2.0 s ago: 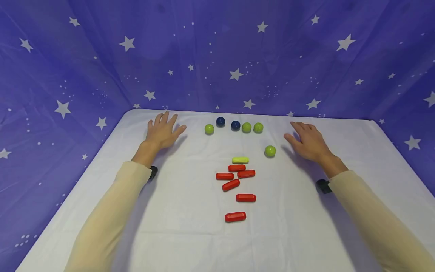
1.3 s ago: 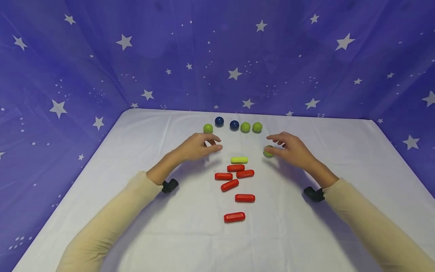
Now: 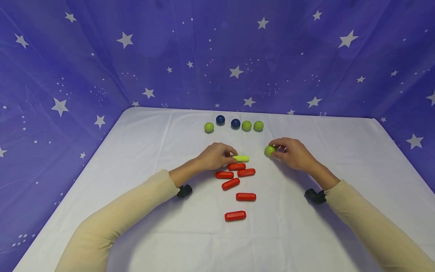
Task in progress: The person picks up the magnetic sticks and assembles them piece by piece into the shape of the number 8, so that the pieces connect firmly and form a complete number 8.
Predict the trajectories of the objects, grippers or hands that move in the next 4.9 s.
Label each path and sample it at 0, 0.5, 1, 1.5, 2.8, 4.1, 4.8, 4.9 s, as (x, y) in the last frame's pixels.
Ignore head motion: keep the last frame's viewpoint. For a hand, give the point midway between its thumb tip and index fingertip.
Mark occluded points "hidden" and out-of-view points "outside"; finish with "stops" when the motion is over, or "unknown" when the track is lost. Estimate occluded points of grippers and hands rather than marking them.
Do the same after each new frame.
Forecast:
green magnetic ball: (270, 151) (269, 152) (262, 158) (259, 160) stops
left hand: (236, 159) (234, 157) (234, 157) (236, 157) (237, 159) (223, 138) (208, 122) (208, 123)
right hand: (270, 151) (269, 152) (263, 157) (258, 160) (254, 161) stops

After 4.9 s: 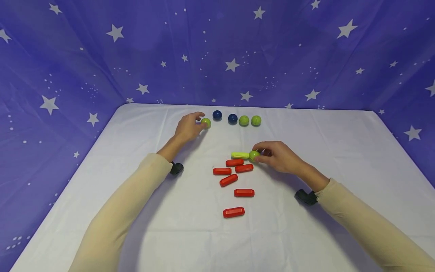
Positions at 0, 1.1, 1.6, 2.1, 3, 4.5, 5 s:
green magnetic ball: (206, 122) (208, 127) (224, 140) (228, 150) stops
left hand: (205, 119) (209, 126) (224, 139) (228, 150) (226, 154) (231, 162) (231, 165)

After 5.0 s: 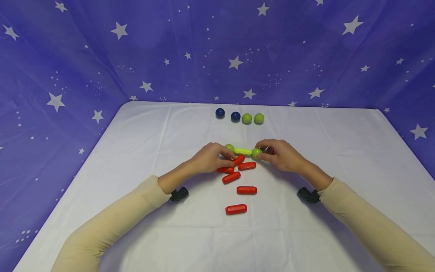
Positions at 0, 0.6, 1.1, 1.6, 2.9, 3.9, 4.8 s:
red magnetic stick: (238, 161) (238, 163) (236, 163) (225, 159) (225, 159) (229, 160) (229, 161)
left hand: (233, 163) (233, 166) (231, 165) (219, 161) (223, 159) (228, 160) (221, 149)

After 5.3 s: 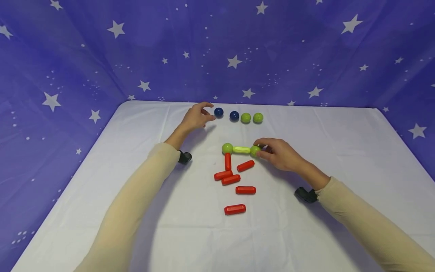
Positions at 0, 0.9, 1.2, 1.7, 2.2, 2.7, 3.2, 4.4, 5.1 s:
dark blue magnetic ball: (219, 113) (217, 116) (216, 120) (215, 143) (220, 165) (223, 172) stops
left hand: (214, 111) (217, 113) (215, 118) (213, 143) (218, 165) (221, 174) (222, 174) (230, 162) (230, 163)

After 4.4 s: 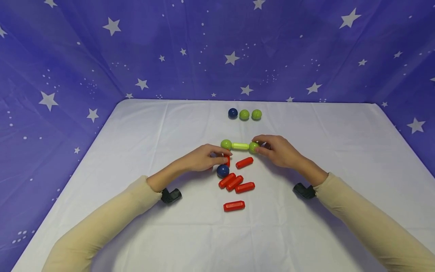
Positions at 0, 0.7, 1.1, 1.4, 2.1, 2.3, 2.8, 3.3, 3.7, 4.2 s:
left hand: (228, 159) (229, 160) (228, 162) (227, 163) (226, 162) (226, 163) (225, 163) (225, 161) (222, 170) (225, 170)

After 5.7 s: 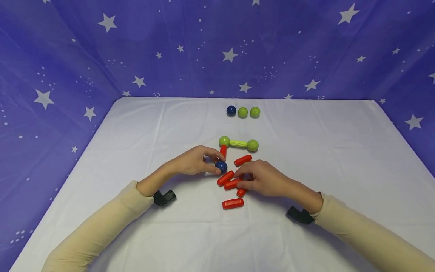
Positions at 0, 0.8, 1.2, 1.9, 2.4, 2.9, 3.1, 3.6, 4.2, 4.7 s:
red magnetic stick: (232, 184) (240, 171) (239, 168) stops
right hand: (234, 184) (243, 174) (240, 170) (237, 169) (237, 170) (238, 168) (241, 160) (259, 115) (256, 110) (257, 112)

